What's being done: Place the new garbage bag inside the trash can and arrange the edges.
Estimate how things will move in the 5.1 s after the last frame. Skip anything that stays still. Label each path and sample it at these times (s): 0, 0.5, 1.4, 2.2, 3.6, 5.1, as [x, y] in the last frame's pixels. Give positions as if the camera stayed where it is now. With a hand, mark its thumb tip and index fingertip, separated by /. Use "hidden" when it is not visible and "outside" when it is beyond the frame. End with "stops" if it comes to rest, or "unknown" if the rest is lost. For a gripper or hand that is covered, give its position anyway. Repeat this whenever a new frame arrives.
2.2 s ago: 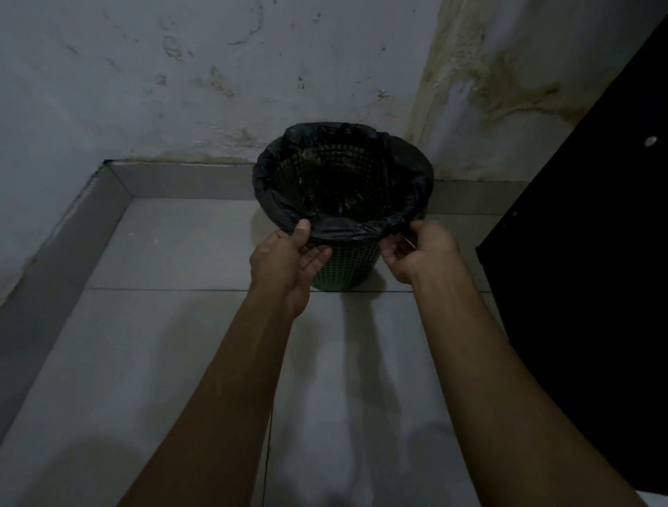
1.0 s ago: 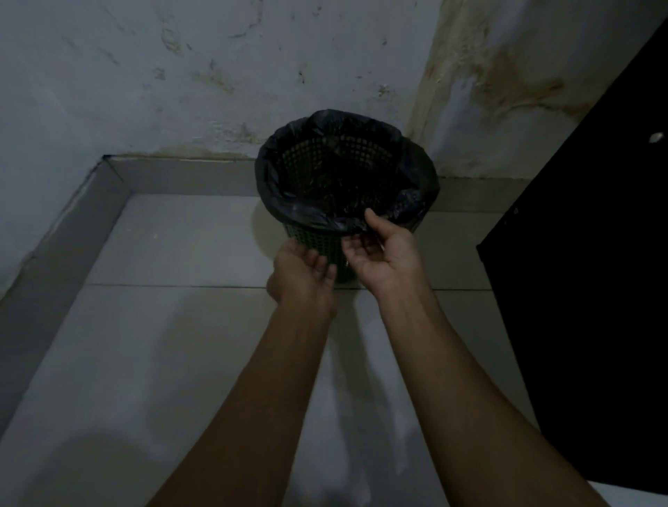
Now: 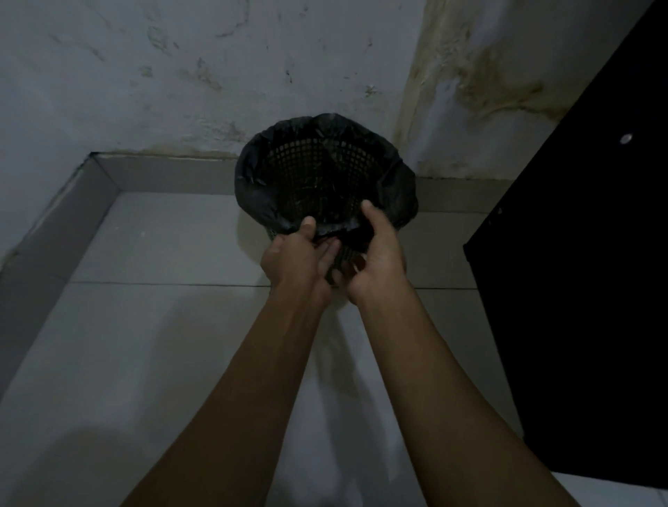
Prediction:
green mesh trash can: [327, 197] [327, 205] [333, 202] [332, 202] [328, 213] [325, 212]
left hand: [318, 222]/[316, 223] [294, 220]/[293, 214] [290, 217]/[292, 206] [297, 226]/[311, 246] [292, 224]/[294, 233] [281, 227]/[278, 231]
right hand: [351, 199]/[344, 222] [381, 226]/[376, 224] [371, 205]/[372, 211] [360, 211]/[366, 210] [381, 241]/[383, 237] [377, 209]/[376, 214]

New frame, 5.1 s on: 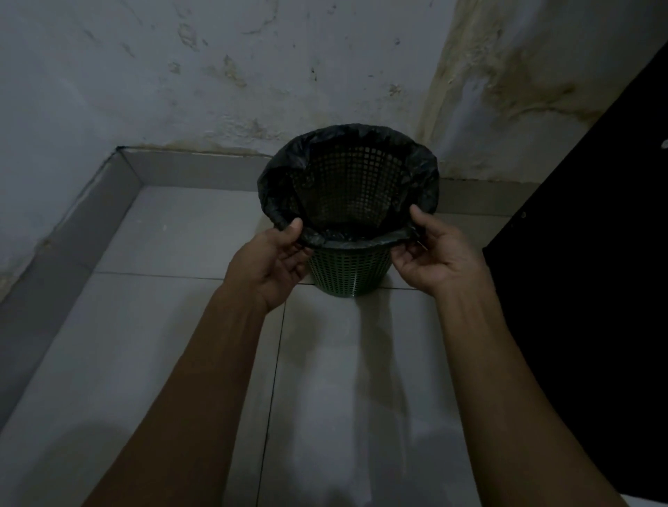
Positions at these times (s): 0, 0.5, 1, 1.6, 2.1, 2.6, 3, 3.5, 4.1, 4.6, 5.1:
green mesh trash can: [349, 211] [349, 210] [350, 209] [331, 204] [332, 210] [338, 206] [333, 204] [331, 204] [332, 203] [331, 202] [336, 203]
black garbage bag: [349, 187] [350, 187] [351, 185] [331, 186] [332, 188] [340, 181] [334, 182] [332, 182] [333, 181] [332, 178] [337, 181]
left hand: [304, 225]/[301, 229] [296, 205]/[304, 214] [268, 223]/[284, 222] [294, 224]/[304, 230] [286, 224]/[285, 234] [268, 210]/[284, 215] [290, 236]/[297, 234] [282, 236]/[287, 234] [285, 217]/[290, 218] stops
right hand: [400, 209]/[399, 214] [395, 217]/[393, 221] [389, 221]/[387, 227] [319, 232]/[312, 237] [391, 212]/[384, 219] [381, 216]/[377, 220] [369, 222]/[366, 222] [365, 223]/[365, 224] [366, 243]/[368, 232] [393, 228]/[381, 228] [367, 225]/[373, 225]

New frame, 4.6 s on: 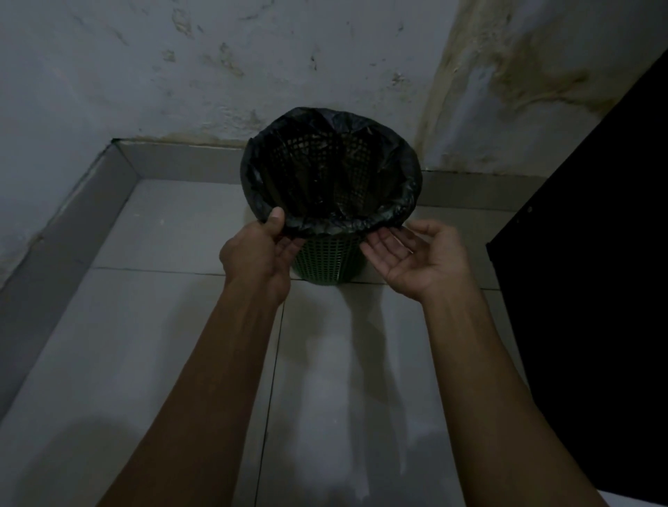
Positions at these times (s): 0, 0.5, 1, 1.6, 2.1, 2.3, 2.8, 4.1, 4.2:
green mesh trash can: [331, 197] [337, 197] [332, 199] [327, 197] [320, 200] stops
black garbage bag: [332, 171] [337, 174] [334, 174] [328, 175] [320, 177] [320, 179] [320, 183] [325, 179] [324, 179]
left hand: [282, 214]/[284, 214] [284, 215]/[286, 211] [259, 195]/[273, 202] [304, 214]/[311, 232] [293, 223]/[291, 222] [288, 225]/[285, 222] [277, 223]/[272, 227] [297, 212]/[303, 228] [297, 212]/[306, 225]
right hand: [395, 223]/[383, 224] [369, 220]/[374, 221] [355, 218]/[360, 223] [337, 221]/[340, 226] [375, 224]/[375, 227] [379, 227]/[379, 229] [400, 219]/[389, 222] [350, 219]/[357, 218] [352, 220]/[357, 218]

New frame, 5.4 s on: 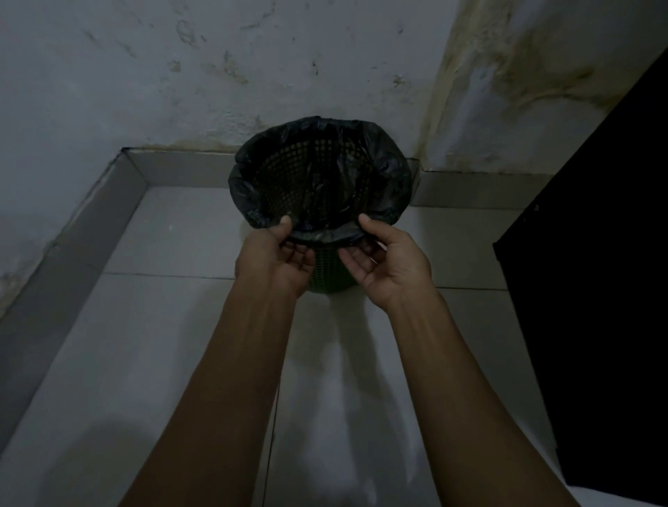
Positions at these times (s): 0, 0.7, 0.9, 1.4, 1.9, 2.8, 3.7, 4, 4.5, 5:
green mesh trash can: [322, 205] [327, 209] [328, 209] [330, 210] [331, 212] [338, 215] [342, 216] [342, 216] [341, 214] [350, 206]
black garbage bag: [320, 182] [326, 185] [327, 186] [329, 187] [331, 189] [339, 196] [344, 198] [344, 198] [343, 195] [351, 186]
left hand: [299, 220]/[301, 228] [288, 223]/[284, 222] [288, 223]/[288, 218] [290, 222]/[288, 221] [289, 222]/[291, 223] [280, 219]/[282, 219] [283, 220]/[284, 219] [285, 219]/[286, 220] [286, 198]/[282, 211] [294, 201]/[298, 213]
right hand: [352, 222]/[357, 224] [385, 212]/[388, 215] [382, 214]/[385, 216] [385, 219]/[389, 220] [386, 223]/[390, 225] [414, 218]/[412, 213] [417, 208]/[418, 207] [418, 203]/[411, 205] [432, 182]/[419, 194] [447, 162]/[435, 171]

